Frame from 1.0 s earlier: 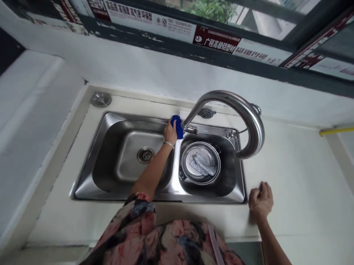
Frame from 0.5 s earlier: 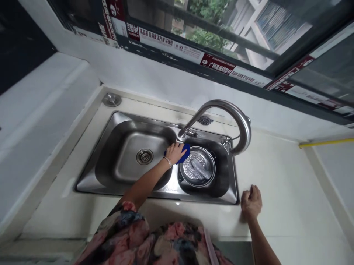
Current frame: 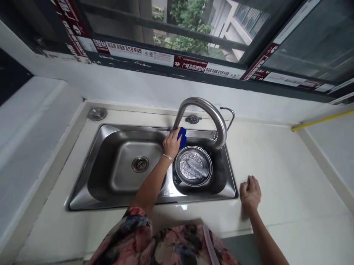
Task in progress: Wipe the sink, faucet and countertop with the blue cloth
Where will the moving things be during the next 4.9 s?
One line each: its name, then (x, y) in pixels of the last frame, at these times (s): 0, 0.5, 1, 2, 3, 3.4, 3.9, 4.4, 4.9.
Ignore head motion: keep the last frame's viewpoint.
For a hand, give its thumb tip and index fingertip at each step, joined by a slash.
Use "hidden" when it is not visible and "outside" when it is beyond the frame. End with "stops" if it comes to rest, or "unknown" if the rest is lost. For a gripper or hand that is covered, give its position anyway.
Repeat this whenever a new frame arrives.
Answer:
blue cloth: (181, 138) (180, 140) (165, 152) (166, 134) (177, 158) (182, 169) (180, 140) (169, 153) (153, 118)
left hand: (181, 135)/(181, 128) (181, 136)/(185, 128) (177, 147)/(182, 135) (156, 129)/(156, 126) (178, 153)/(178, 148) (185, 162)/(185, 157) (179, 136)/(178, 128) (170, 146)/(170, 142) (144, 113)/(135, 109)

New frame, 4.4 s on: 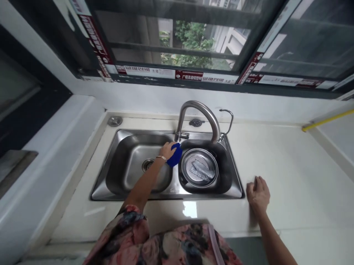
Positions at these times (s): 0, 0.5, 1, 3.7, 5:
blue cloth: (175, 155) (160, 123) (161, 121) (129, 124) (157, 122)
left hand: (175, 148)/(176, 144) (153, 118)/(145, 116) (170, 128)/(169, 124) (136, 131)/(136, 125) (200, 135)/(205, 134)

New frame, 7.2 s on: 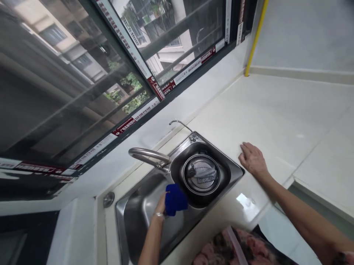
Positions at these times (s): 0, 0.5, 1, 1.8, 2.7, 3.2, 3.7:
blue cloth: (152, 166) (172, 146) (170, 143) (191, 127) (193, 124) (192, 126) (175, 138)

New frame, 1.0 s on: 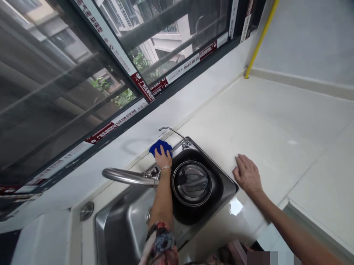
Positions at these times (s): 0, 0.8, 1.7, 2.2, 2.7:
blue cloth: (160, 149) (184, 132) (187, 129) (186, 131) (166, 144)
left hand: (166, 150)/(160, 146) (184, 136)/(186, 131) (187, 132)/(188, 127) (184, 136)/(187, 130) (169, 148)/(167, 141)

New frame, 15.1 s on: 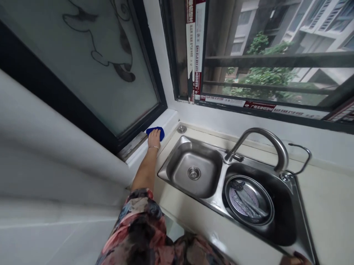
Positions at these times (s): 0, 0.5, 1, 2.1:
blue cloth: (155, 133) (158, 144) (154, 159) (157, 178)
left hand: (157, 139)/(159, 130) (160, 148)/(165, 146) (159, 163)/(162, 158) (168, 185)/(161, 173)

